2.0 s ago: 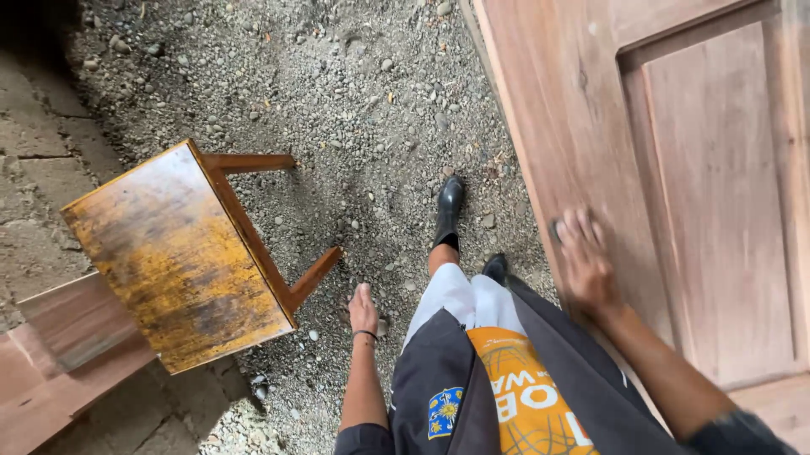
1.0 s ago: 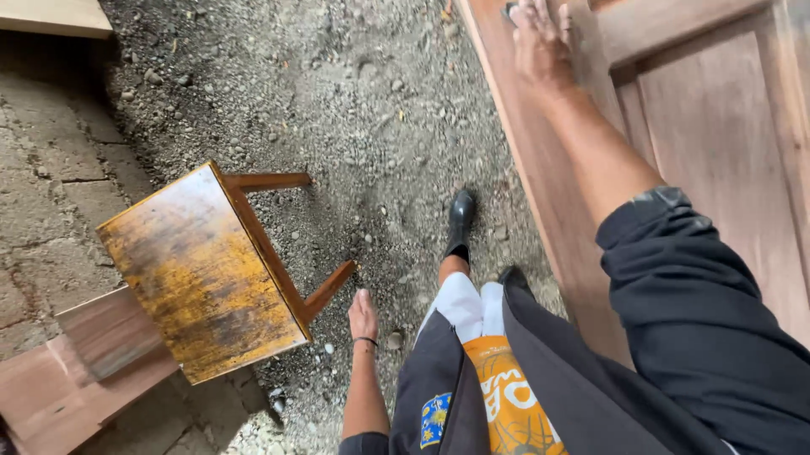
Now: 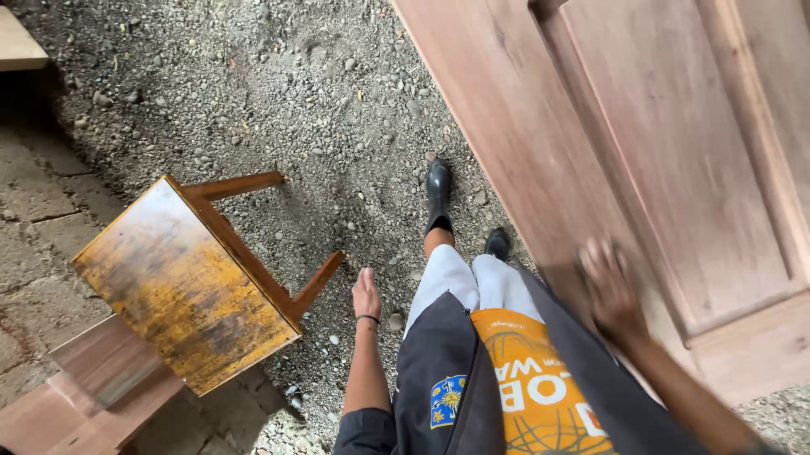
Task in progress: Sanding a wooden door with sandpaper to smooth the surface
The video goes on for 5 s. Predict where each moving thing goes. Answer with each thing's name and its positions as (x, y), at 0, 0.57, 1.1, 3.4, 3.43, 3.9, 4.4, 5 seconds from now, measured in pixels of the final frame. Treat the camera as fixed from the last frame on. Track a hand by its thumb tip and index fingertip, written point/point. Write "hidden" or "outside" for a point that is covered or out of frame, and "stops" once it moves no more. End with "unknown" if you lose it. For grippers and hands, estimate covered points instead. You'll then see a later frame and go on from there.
small dark sandpaper pad: (587, 263) outside (651, 372) hidden hidden outside outside outside
left hand: (367, 269)/(365, 268) (324, 243)/(321, 242) (373, 247)/(367, 244) outside outside outside outside outside
right hand: (588, 271)/(579, 243) outside (623, 373)/(652, 360) (491, 89)/(518, 70) (469, 33)/(491, 7) outside outside outside

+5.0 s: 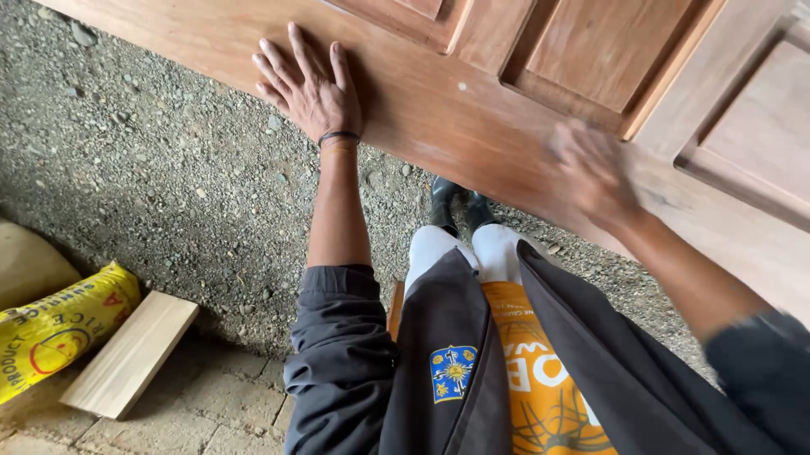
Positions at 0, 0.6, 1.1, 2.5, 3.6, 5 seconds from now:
small dark sandpaper pad: (558, 145) (526, 141) (435, 105) (461, 166) (421, 160) (454, 178)
left hand: (336, 46)/(288, 27) (330, 48)/(290, 26) (322, 49)/(293, 31) (316, 50)/(289, 31) (358, 324)/(352, 324) (365, 309)/(375, 306)
right hand: (563, 161)/(550, 138) (534, 157)/(519, 132) (458, 124)/(436, 102) (476, 176)/(454, 157) (414, 197)/(396, 173) (467, 189)/(447, 172)

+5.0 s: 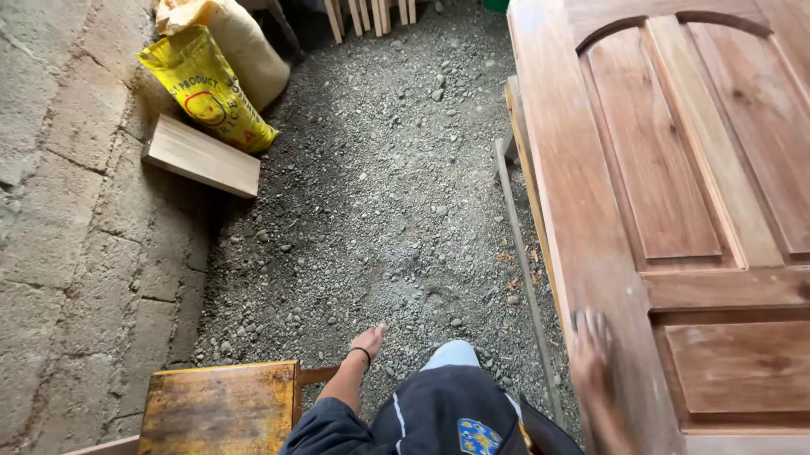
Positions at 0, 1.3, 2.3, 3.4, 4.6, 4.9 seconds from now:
small dark sandpaper pad: (578, 321) hidden hidden hidden (633, 280) (680, 418)
left hand: (385, 322)/(379, 335) (436, 279)/(428, 291) (444, 249)/(434, 261) (591, 191)/(574, 156) (607, 175)/(595, 155) (605, 173)/(590, 152)
right hand: (576, 336)/(580, 314) (575, 326)/(586, 305) (596, 299)/(597, 280) (629, 340)/(642, 324) (620, 289)/(636, 279) (675, 417)/(666, 408)

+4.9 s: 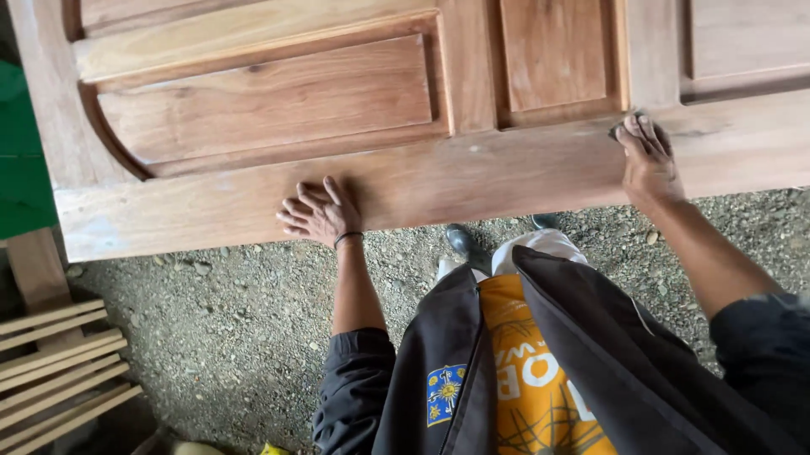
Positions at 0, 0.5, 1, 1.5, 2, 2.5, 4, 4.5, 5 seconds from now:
small dark sandpaper pad: (623, 129) (584, 129) (491, 133) (491, 127) (504, 128) (504, 130) (555, 122) (607, 102) (590, 121)
left hand: (325, 178)/(295, 186) (324, 180)/(296, 187) (325, 180)/(297, 188) (324, 179)/(296, 185) (322, 180)/(296, 186) (322, 179)/(297, 186) (382, 141)/(347, 148) stops
right hand: (623, 135)/(610, 139) (571, 147)/(562, 134) (493, 144)/(488, 128) (493, 133)/(487, 123) (512, 139)/(507, 127) (516, 140)/(510, 134) (561, 130)/(550, 120) (609, 118)/(601, 108) (601, 143)/(592, 120)

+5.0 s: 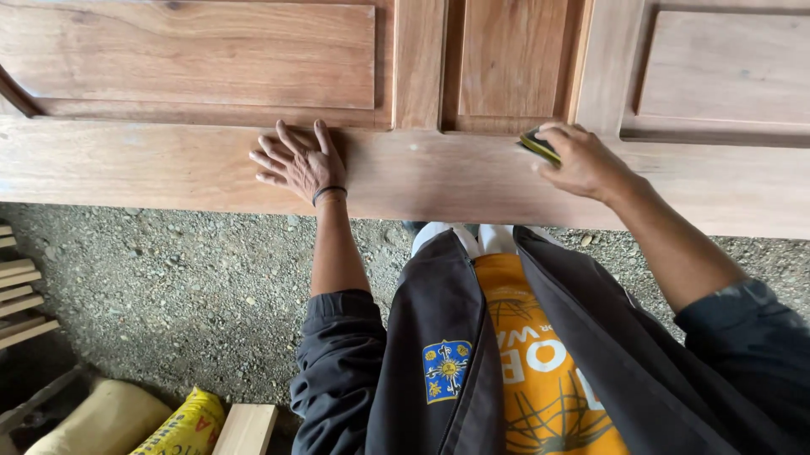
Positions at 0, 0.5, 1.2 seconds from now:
small dark sandpaper pad: (539, 147) (558, 142) (545, 119)
right hand: (545, 171)/(541, 145) (572, 152)/(555, 144) (545, 131)/(546, 127)

